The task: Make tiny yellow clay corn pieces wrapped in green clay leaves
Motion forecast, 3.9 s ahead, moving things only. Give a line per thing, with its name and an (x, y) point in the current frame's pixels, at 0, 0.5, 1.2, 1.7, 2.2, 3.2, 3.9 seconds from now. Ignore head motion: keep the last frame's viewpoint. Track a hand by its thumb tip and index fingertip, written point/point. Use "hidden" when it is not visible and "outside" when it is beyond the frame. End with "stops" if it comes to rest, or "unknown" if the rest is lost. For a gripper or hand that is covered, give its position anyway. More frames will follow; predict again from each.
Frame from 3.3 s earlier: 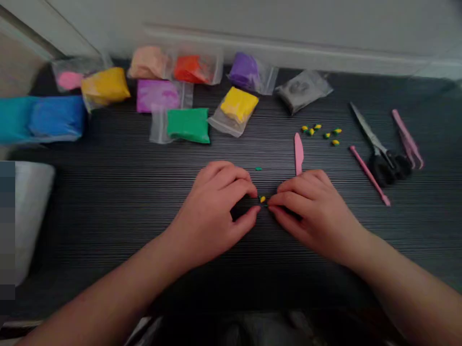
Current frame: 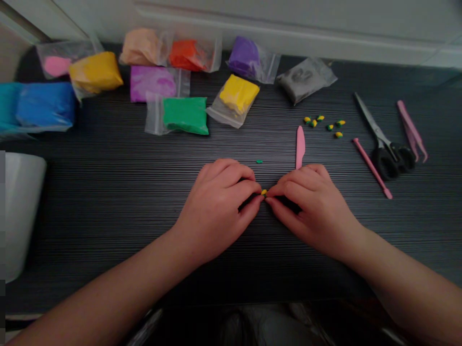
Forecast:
tiny yellow clay corn with green leaves: (264, 192) (267, 194) (271, 199) (274, 196) (281, 196) hidden hidden
left hand: (261, 198)/(260, 194) (260, 199)/(264, 195) (261, 205)/(269, 199) (261, 202)/(268, 194) (264, 205)/(273, 195) unknown
right hand: (273, 201)/(269, 198) (278, 198)/(270, 192) (282, 205)/(274, 200) (285, 204)/(279, 197) (297, 206)/(289, 200) unknown

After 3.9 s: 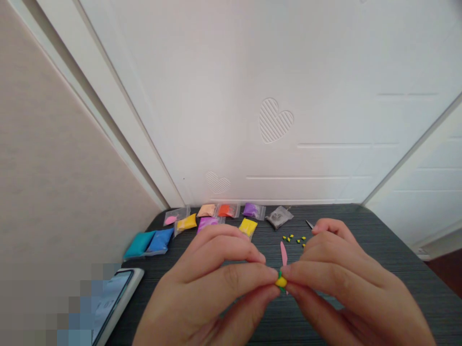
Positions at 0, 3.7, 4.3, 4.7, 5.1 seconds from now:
tiny yellow clay corn with green leaves: (281, 282) (240, 262) (261, 255) (259, 248) (265, 250)
left hand: (265, 279)/(277, 282) (237, 277)/(236, 261) (259, 262)/(260, 253) (258, 257)/(257, 250) (257, 259)/(261, 246)

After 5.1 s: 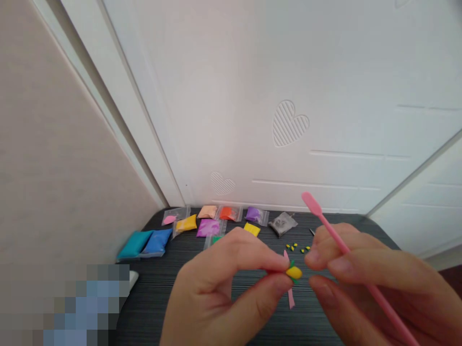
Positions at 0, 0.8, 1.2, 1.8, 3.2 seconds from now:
tiny yellow clay corn with green leaves: (293, 272) (307, 281) (300, 283) (299, 282) (301, 278)
pink double-ended sculpting tool: (370, 285) (371, 288) (365, 291) (362, 294) (361, 285)
left hand: (281, 281)/(293, 270) (277, 290)/(291, 278) (280, 292)/(299, 280) (287, 293)/(292, 282) (277, 289)/(291, 278)
right hand: (312, 281)/(325, 269) (305, 290)/(322, 268) (302, 295)/(319, 277) (298, 290)/(315, 273) (302, 283)/(320, 270)

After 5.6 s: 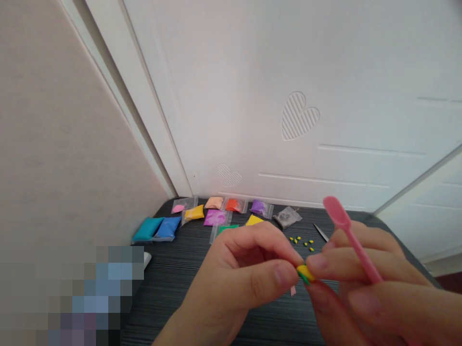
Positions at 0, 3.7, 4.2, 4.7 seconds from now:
tiny yellow clay corn with green leaves: (305, 274) (278, 252) (276, 248) (285, 269)
left hand: (296, 274)/(302, 270) (268, 267)/(278, 251) (267, 262)/(273, 246) (280, 266)/(287, 278)

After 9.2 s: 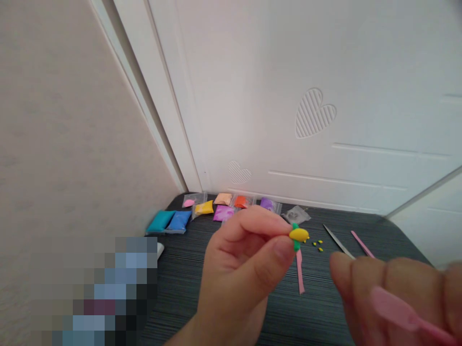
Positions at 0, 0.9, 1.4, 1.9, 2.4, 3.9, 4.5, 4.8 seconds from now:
tiny yellow clay corn with green leaves: (299, 235) (314, 245) (310, 244) (310, 243) (316, 245) (332, 249) (329, 248) (328, 247)
pink double-ended sculpting tool: hidden hidden hidden hidden (440, 257) (428, 273) (427, 278) (425, 281)
left hand: (293, 243)/(295, 245) (314, 259)/(309, 261) (301, 250)/(301, 253) (302, 251)/(302, 249) (304, 260)/(313, 249) (314, 258)/(330, 250) (313, 257)/(329, 246) (314, 254)/(330, 246)

